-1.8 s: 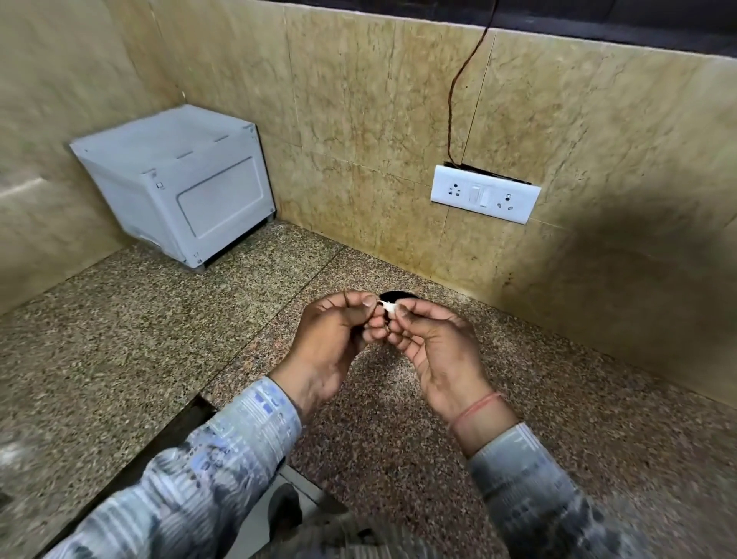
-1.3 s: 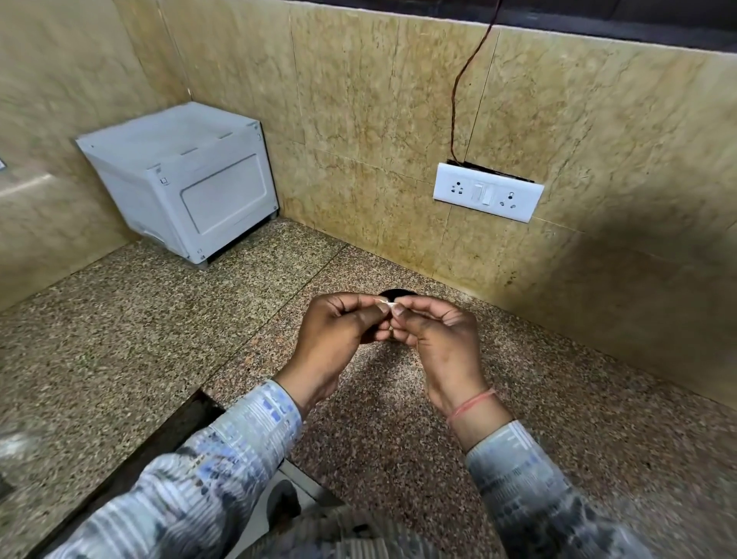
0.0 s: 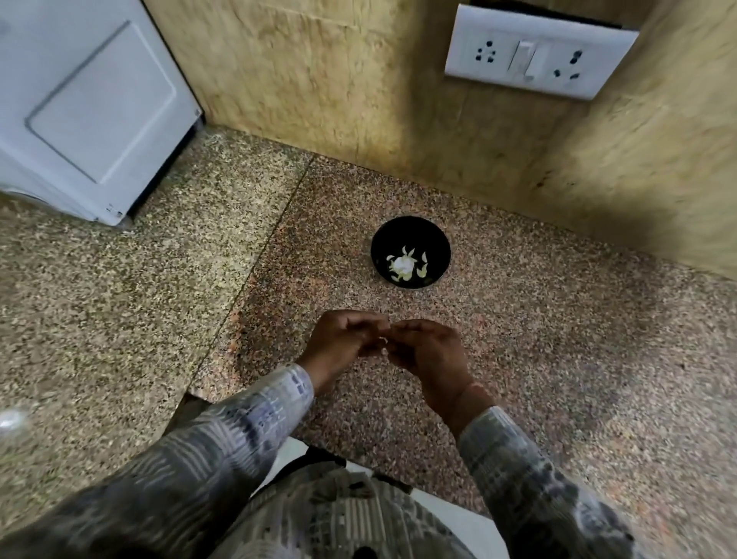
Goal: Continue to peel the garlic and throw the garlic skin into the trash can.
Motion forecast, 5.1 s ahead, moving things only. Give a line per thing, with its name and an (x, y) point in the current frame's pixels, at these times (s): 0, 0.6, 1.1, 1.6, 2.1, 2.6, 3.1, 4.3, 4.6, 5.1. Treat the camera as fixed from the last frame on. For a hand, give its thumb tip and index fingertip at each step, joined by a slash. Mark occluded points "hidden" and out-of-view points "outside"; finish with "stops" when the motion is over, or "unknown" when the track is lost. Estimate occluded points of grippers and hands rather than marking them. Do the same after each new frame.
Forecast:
plump garlic clove: (386, 328) (370, 330) (352, 335) (358, 343) (372, 356) (384, 349) (385, 340) (381, 330) (384, 321) (387, 309)
left hand: (379, 324)/(382, 325) (360, 343)/(366, 337) (344, 349)/(348, 336) (352, 352)/(352, 339) (366, 366)/(368, 358) (380, 366)/(385, 355) (376, 350)/(378, 343) (371, 346)/(373, 337) (373, 360)/(375, 351) (360, 355)/(365, 347)
right hand: (395, 335)/(394, 331) (377, 339)/(374, 331) (377, 342)/(380, 342) (371, 348)/(364, 343) (378, 366)/(374, 351) (397, 357)/(387, 349) (400, 355)/(390, 340) (387, 343)/(384, 334) (394, 354)/(395, 343) (393, 308)/(391, 305)

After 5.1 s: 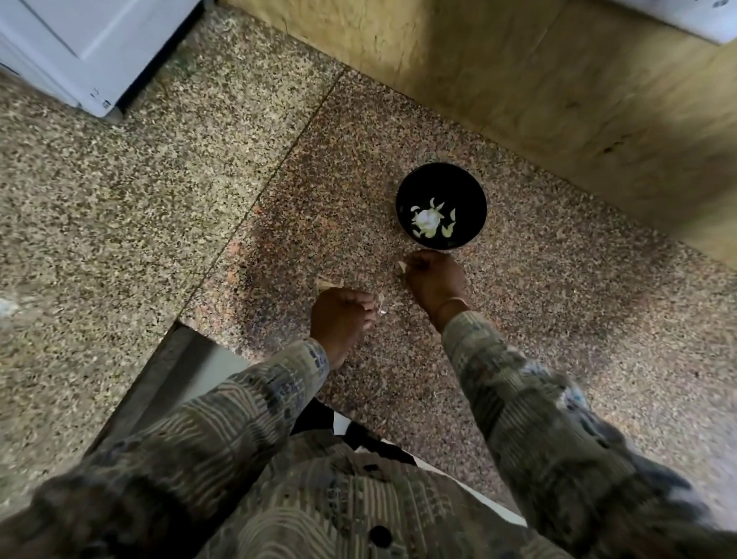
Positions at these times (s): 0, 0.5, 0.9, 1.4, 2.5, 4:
bunch of papery garlic skin: (381, 307) (381, 307) (381, 307) (381, 307) hidden (289, 409)
left hand: (366, 311)/(373, 304) (338, 331)/(347, 314) (363, 339)/(369, 312) (357, 350)/(358, 327) (321, 409)/(348, 408) (257, 472)/(276, 483)
right hand: (409, 267)/(407, 262) (373, 323)/(384, 291) (391, 310)/(409, 278) (400, 295)/(417, 261) (380, 388)/(379, 347) (312, 397)/(311, 431)

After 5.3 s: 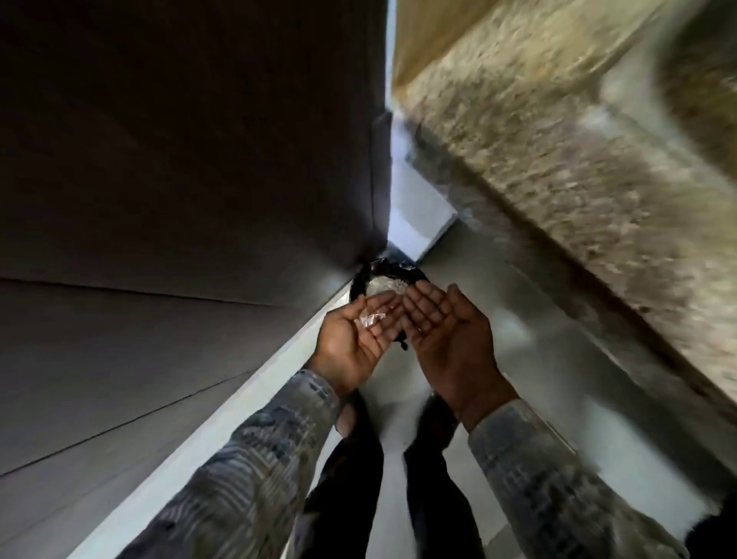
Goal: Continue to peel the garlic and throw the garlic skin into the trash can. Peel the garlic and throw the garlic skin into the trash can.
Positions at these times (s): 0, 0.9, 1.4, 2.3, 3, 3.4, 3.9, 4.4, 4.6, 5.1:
left hand: (364, 302)/(394, 304) (350, 283)/(369, 282) (358, 282)/(374, 281) (401, 391)/(402, 272) unknown
right hand: (447, 289)/(415, 286) (372, 288)/(367, 274) (382, 292)/(381, 277) (441, 409)/(473, 292) unknown

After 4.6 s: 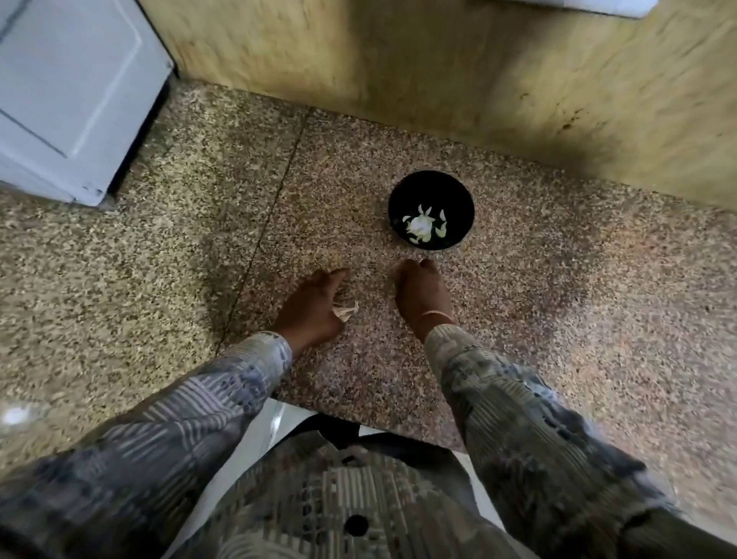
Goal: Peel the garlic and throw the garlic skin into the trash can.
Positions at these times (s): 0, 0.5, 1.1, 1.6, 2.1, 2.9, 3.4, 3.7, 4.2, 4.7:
slim garlic clove: hidden (371, 330) (371, 330) (347, 323) (359, 304) (328, 309) (328, 318) (350, 328) (394, 326) (398, 321)
garlic bulb remnant with stem: (344, 312) (360, 314) (376, 299) (331, 285) stops
left hand: (341, 324)/(344, 269) (354, 310)/(354, 275) (381, 312)/(382, 295) (325, 290)/(329, 281) (353, 307)/(357, 301) (319, 309)/(329, 310) (319, 330)/(325, 325) (339, 336)/(348, 331) (386, 327)/(391, 321) (378, 322)/(384, 317)
right hand: (406, 282)/(404, 275) (425, 235)/(426, 234) (382, 310)/(385, 303) (344, 328)/(344, 319) (356, 313)/(364, 310) (341, 306)/(341, 305) (357, 326)/(351, 331) (367, 331)/(365, 318) (402, 324)/(399, 324) (397, 324)/(397, 321)

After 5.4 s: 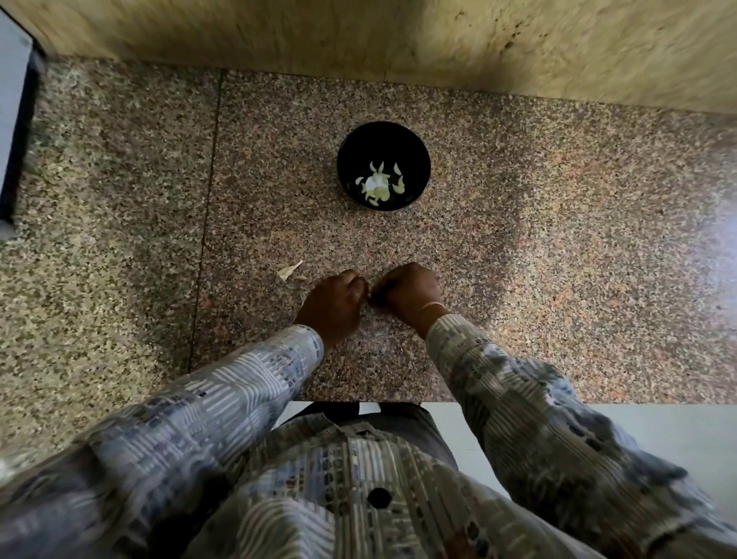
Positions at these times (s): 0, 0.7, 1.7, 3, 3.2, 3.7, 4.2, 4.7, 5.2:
slim garlic clove: (368, 294) (369, 291) (376, 292) (372, 313) (372, 303) (376, 304) (377, 316) (377, 313) (378, 308)
left hand: (352, 304)/(354, 301) (350, 304)/(358, 293) (366, 293)/(374, 296) (363, 314)/(363, 317) (362, 315)/(377, 315) (372, 309)/(379, 309) (372, 321)/(377, 321) (360, 322)/(362, 323) (359, 330)/(363, 330)
right hand: (372, 295)/(382, 297) (375, 291)/(381, 297) (388, 298)/(385, 295) (384, 314)/(383, 316) (388, 307)/(389, 310) (390, 313)/(386, 314) (388, 317)/(386, 322) (381, 314)/(376, 309) (392, 312)/(390, 313)

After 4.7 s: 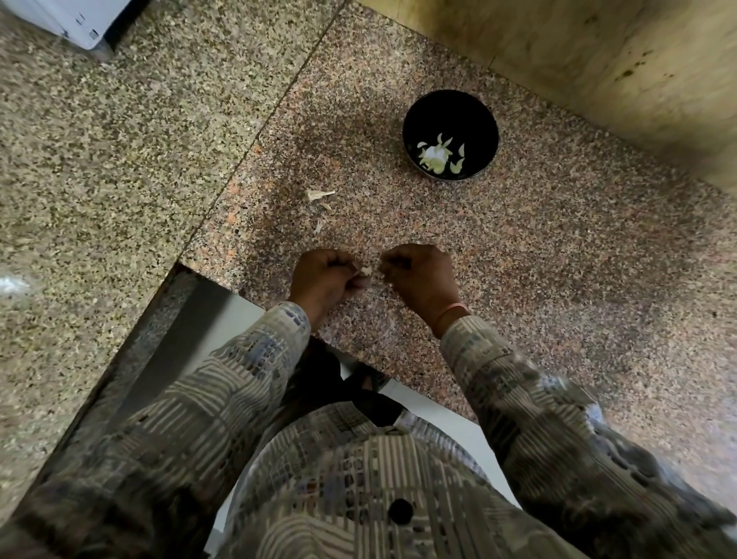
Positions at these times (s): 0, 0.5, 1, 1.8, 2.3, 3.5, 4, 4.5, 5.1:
slim garlic clove: (379, 270) (383, 265) (378, 220) (378, 220) (378, 220) (378, 220) (378, 220) (378, 220) hidden
bunch of thin garlic skin scraps: hidden hidden (365, 273) (365, 273) (365, 273) hidden hidden (285, 373) (152, 499)
left hand: (359, 268)/(361, 269) (355, 276)/(359, 276) (351, 274)/(359, 268) (350, 260)/(348, 226) (359, 279)/(358, 242) (318, 345)/(345, 363) unknown
right hand: (381, 269)/(380, 263) (393, 272)/(391, 271) (398, 224)/(392, 226) (398, 287)/(396, 256) (413, 244)/(388, 204) (361, 243)/(348, 240) unknown

